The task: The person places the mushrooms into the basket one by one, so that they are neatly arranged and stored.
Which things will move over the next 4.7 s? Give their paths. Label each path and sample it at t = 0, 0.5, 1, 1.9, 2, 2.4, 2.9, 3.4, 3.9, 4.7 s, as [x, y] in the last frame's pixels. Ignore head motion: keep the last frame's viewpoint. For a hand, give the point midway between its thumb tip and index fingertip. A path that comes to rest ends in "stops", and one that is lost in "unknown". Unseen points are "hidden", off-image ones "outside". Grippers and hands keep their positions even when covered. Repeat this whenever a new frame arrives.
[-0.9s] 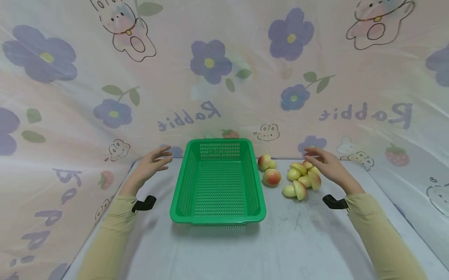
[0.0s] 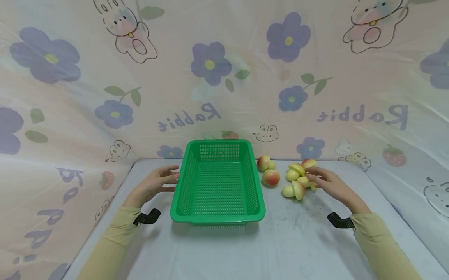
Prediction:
yellow toy mushroom with reddish cap: [294, 191] [294, 191] [293, 191] [290, 190] [291, 190] [290, 190] [289, 190] [288, 191] [287, 190] [286, 168]
right hand: [311, 174] [306, 180] [300, 186] [295, 188] [293, 188] [291, 190] [291, 190] [289, 190] [290, 187] [287, 165]

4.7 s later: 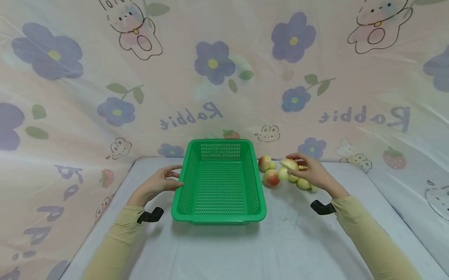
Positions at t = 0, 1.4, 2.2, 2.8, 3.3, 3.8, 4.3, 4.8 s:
yellow toy mushroom with reddish cap: [288, 168] [218, 168] [210, 173] [206, 173] stops
right hand: [289, 165] [217, 165] [208, 170] [205, 170] [205, 171] [208, 168] [216, 153] [232, 139]

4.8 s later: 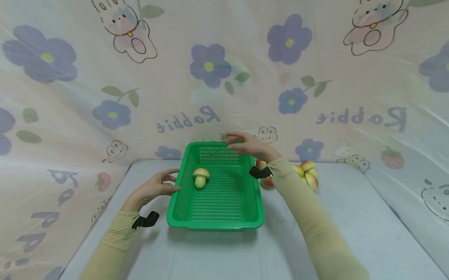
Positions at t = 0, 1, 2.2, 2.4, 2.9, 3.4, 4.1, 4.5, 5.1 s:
right hand: [229, 141] [281, 142] [324, 166] [322, 170] [317, 175] [311, 178] [312, 180] [314, 181] [320, 181]

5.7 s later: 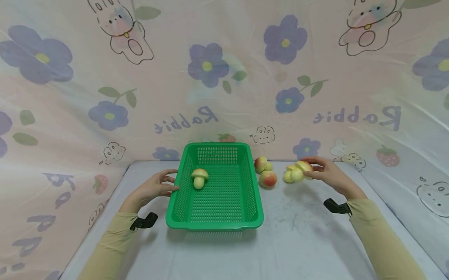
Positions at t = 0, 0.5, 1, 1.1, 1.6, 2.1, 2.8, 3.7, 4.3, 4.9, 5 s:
yellow toy mushroom with reddish cap: [301, 170] [287, 165] [267, 163] [263, 163] [245, 163] [232, 161] [221, 168] [218, 178] stops
right hand: [305, 167] [291, 162] [271, 160] [267, 160] [248, 160] [232, 157] [221, 164] [217, 173] stops

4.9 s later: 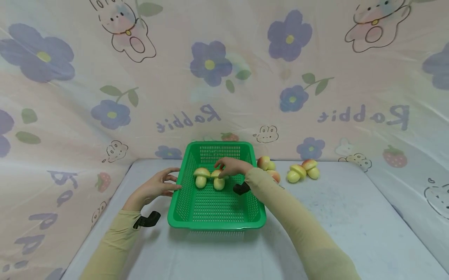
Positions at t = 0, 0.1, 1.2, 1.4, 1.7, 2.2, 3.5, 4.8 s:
right hand: [218, 173] [218, 173] [234, 144] [246, 139] [265, 136] [294, 144] [312, 161] [313, 166]

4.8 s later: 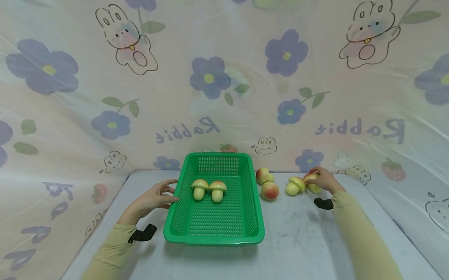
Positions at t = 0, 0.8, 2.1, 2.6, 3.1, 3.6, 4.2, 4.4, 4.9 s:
yellow toy mushroom with reddish cap: [313, 183] [314, 187] [307, 171] [277, 164] [252, 169] [239, 176] [237, 180] [237, 182] [239, 187]
right hand: [311, 177] [315, 183] [308, 164] [279, 158] [253, 163] [238, 172] [236, 177] [236, 179] [237, 182]

